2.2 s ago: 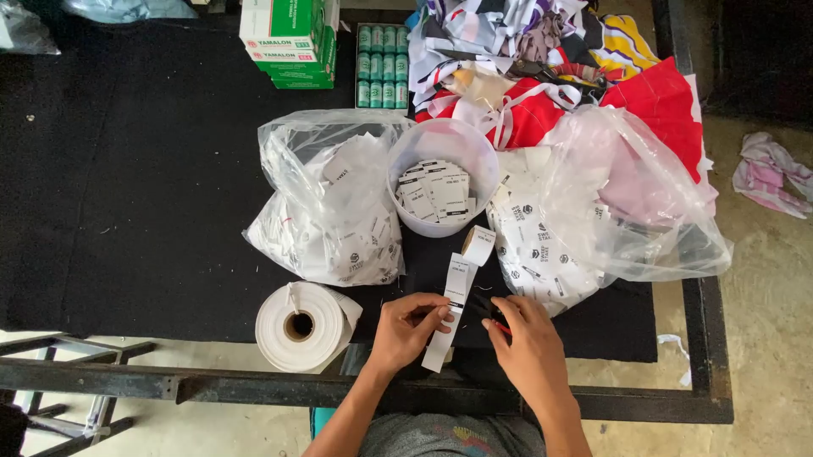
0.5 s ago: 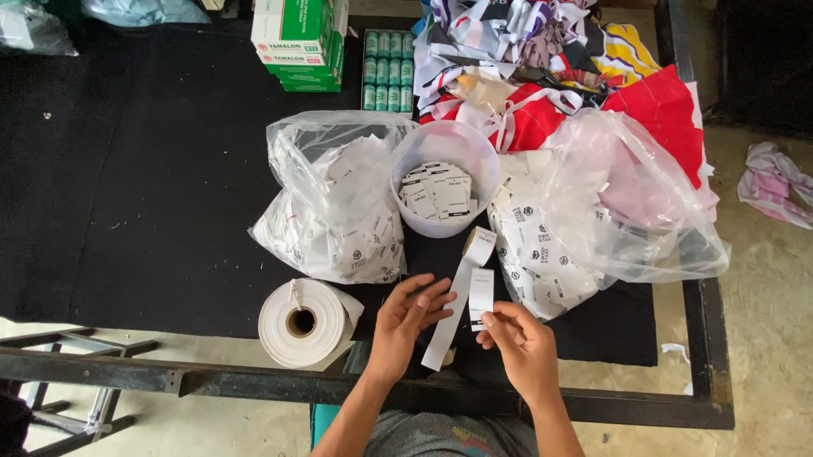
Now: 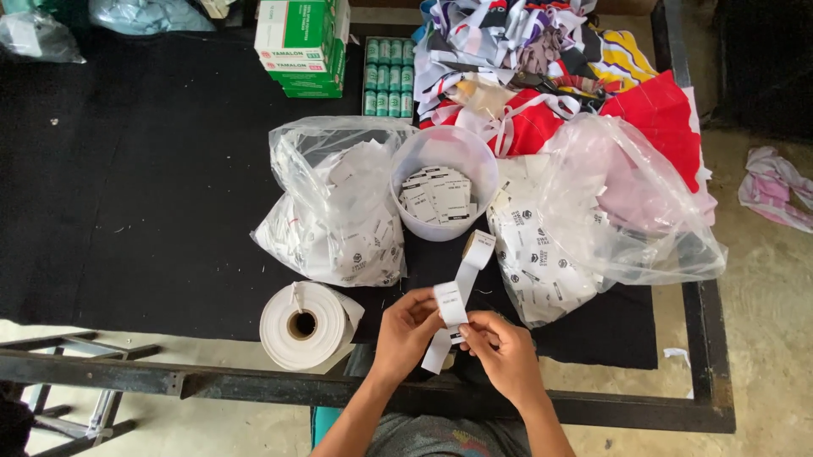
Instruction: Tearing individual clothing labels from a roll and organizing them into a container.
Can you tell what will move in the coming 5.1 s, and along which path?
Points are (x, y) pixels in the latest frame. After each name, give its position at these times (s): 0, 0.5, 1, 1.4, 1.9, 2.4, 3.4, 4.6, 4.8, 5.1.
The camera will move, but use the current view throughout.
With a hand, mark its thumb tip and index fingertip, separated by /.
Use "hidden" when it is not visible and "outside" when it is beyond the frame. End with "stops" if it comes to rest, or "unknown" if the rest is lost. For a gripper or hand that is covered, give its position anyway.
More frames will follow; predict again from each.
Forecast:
white clothing label: (450, 306) (450, 285) (460, 179) (458, 190) (457, 192) hidden hidden hidden hidden hidden
left hand: (449, 313)/(447, 294) (451, 280)/(455, 273) (463, 171)/(469, 167) (459, 177)/(458, 177) (429, 176)/(435, 180) (455, 179)/(438, 180) (461, 333)/(463, 324) (451, 328)/(450, 309) (452, 329)/(451, 309) (453, 328)/(454, 320)
right hand: (462, 332)/(457, 321) (467, 336)/(461, 328) (473, 353)/(465, 346) (498, 354)/(489, 347) (492, 353)/(487, 345) (489, 354)/(484, 348) (479, 336)/(471, 337) (463, 328)/(458, 312) (460, 329)/(455, 315) (462, 329)/(457, 320)

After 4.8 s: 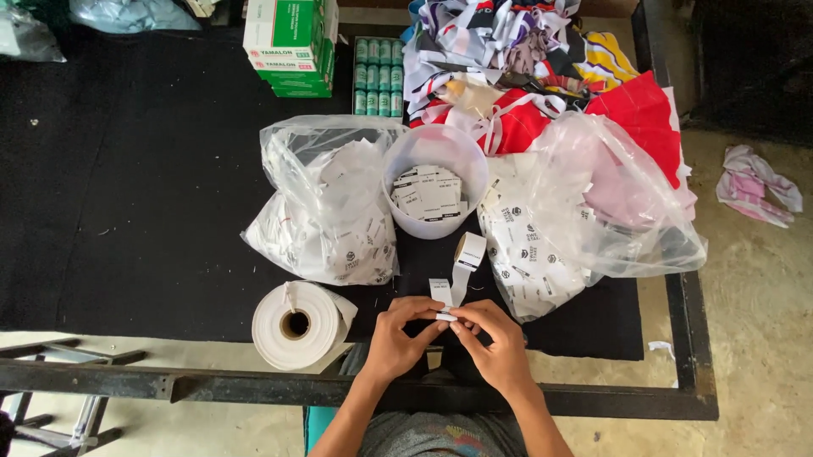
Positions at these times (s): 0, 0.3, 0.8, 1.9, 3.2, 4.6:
left hand: (446, 324)/(445, 306) (447, 324)/(448, 316) stops

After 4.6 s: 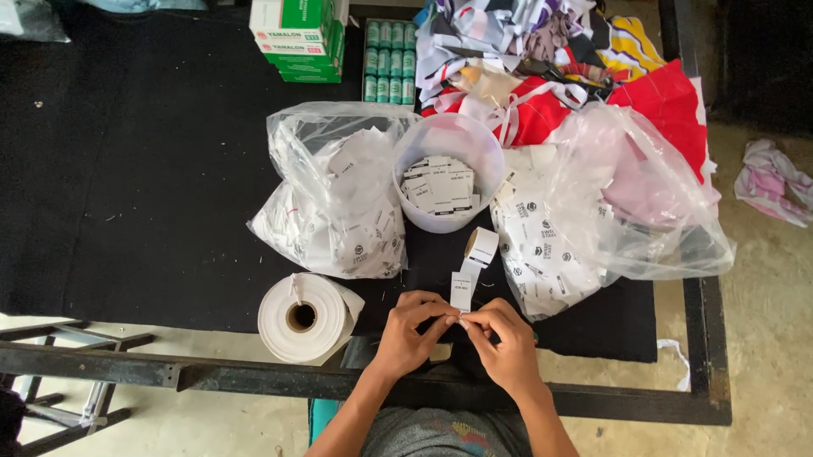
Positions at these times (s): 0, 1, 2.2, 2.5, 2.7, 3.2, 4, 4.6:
green and red thread snips: hidden (506, 316) (489, 326) stops
right hand: (464, 322)/(464, 322) (505, 324)/(505, 314) (480, 332)/(472, 330) (473, 330)/(470, 329) stops

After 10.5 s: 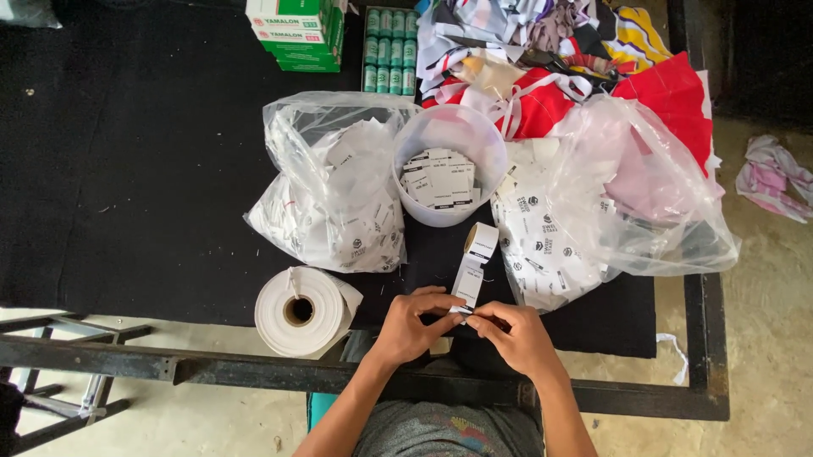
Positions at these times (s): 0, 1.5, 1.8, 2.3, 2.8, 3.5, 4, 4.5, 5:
green and red thread snips: (486, 319) (485, 318) (485, 318) (486, 319) (506, 314) (499, 303) hidden hidden hidden
white clothing label: hidden hidden hidden hidden (465, 284) (465, 283) (476, 292) (481, 292) (474, 295)
left hand: (461, 318)/(464, 304) (458, 318)/(463, 304) (458, 319)/(464, 303) (457, 320)/(464, 300) (457, 308)/(460, 301) (456, 309)/(459, 299) (464, 319)/(467, 309) (450, 310)/(445, 331) (466, 325)/(463, 332)
right hand: (469, 322)/(469, 327) (463, 321)/(471, 334) (462, 321)/(473, 335) (463, 323)/(471, 333) (494, 318)/(495, 303) (490, 308)/(496, 293) (472, 308)/(472, 316) (479, 305)/(475, 301) (472, 307)/(472, 312)

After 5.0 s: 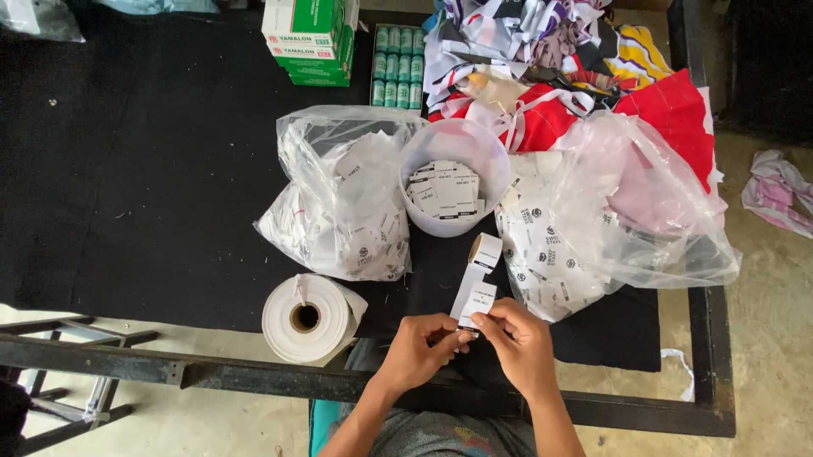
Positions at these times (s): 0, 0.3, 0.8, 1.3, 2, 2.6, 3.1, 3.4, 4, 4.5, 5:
white clothing label: (478, 306) (490, 301) (438, 284) (468, 169) (464, 183) (464, 182) (464, 191) hidden hidden hidden hidden
left hand: (469, 336)/(466, 342) (452, 327)/(469, 311) (436, 280)/(441, 283) (471, 164)/(472, 159) (452, 183)/(462, 165) (463, 170)/(458, 168) (464, 145)/(449, 161) (479, 217)/(490, 203) (447, 305)/(460, 296) (457, 321)/(477, 315) (464, 330)/(465, 310)
right hand: (476, 317)/(475, 322) (488, 316)/(484, 314) (469, 337)/(463, 330) (550, 309)/(544, 302) (546, 309)/(541, 304) (545, 309)/(542, 303) (545, 308)/(542, 304) (547, 313)/(543, 311) (461, 371)/(446, 342) (492, 360)/(474, 344) (501, 318)/(500, 280)

